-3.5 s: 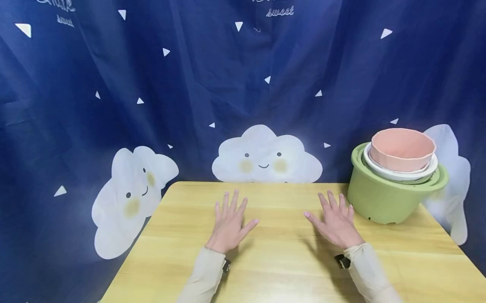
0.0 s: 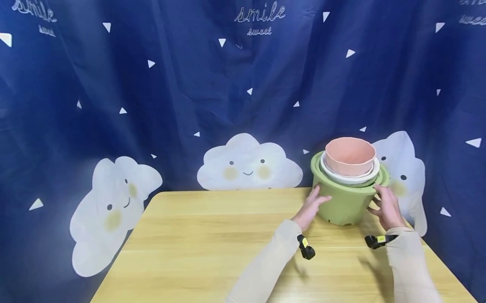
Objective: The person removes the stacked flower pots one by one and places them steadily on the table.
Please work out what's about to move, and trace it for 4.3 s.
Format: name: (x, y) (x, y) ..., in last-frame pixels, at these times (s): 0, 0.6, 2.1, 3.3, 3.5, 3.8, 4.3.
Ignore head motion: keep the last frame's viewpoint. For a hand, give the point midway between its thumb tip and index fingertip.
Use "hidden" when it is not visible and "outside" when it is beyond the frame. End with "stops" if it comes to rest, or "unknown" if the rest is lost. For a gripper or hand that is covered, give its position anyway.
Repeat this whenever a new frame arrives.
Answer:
large green flower pot with nested pots: (346, 193) (330, 193) (298, 195) stops
small pink flower pot: (350, 157) (333, 158) (297, 160) stops
left hand: (325, 190) (310, 191) (275, 193) (275, 188) stops
right hand: (373, 182) (358, 181) (323, 182) (330, 180) (331, 182) (335, 182) (333, 176)

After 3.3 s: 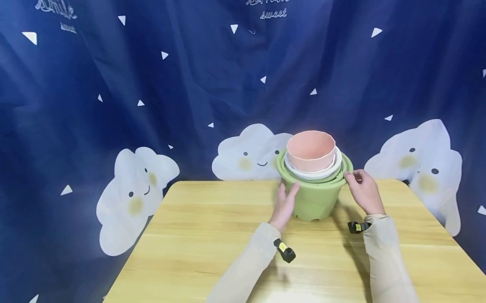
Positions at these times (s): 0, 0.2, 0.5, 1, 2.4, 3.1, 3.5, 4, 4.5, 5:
left hand: (288, 181) (288, 181) (287, 181) (288, 181) (289, 158) (301, 159) (302, 160) (301, 160) (301, 159) (300, 156)

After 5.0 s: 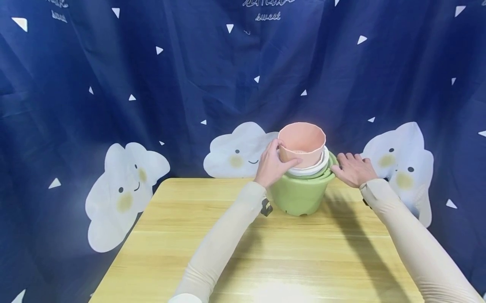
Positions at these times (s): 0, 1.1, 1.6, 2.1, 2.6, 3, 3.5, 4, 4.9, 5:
small pink flower pot: (301, 145) (287, 137) (270, 136) (253, 138) (236, 145) (225, 154) (216, 165) (211, 175) (210, 184) (210, 184)
left hand: (292, 153) (277, 140) (261, 138) (245, 140) (230, 148) (219, 157) (209, 168) (205, 179) (204, 188) (204, 189)

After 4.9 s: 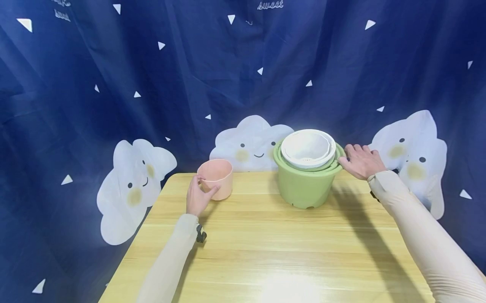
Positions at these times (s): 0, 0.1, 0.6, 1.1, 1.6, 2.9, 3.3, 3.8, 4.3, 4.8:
left hand: (210, 183) (210, 183) (209, 185) (213, 185) (212, 185) (217, 166) (237, 156) (263, 151) (290, 156) (297, 157)

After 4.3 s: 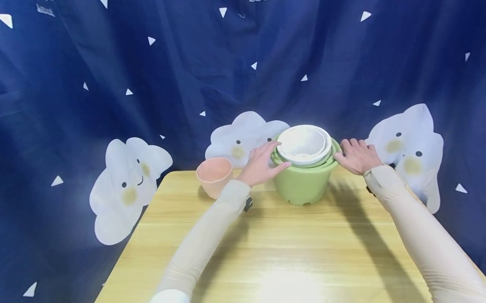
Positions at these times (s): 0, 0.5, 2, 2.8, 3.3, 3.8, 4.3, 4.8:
small white flower pot: (301, 143) (302, 143) (302, 143) (300, 139) (300, 137) (298, 136) (296, 133) (291, 129)
left hand: (285, 153) (292, 154) (296, 158) (294, 152) (293, 150) (291, 147) (288, 144) (282, 140)

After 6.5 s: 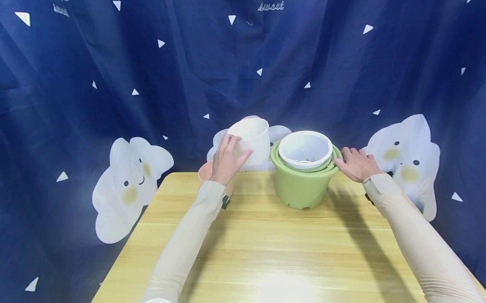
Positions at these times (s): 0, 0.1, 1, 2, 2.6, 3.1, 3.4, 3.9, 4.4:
small white flower pot: (250, 142) (249, 143) (250, 158) (251, 167) (253, 173) (254, 177) stops
left hand: (245, 145) (245, 146) (246, 161) (248, 171) (250, 177) (250, 182) stops

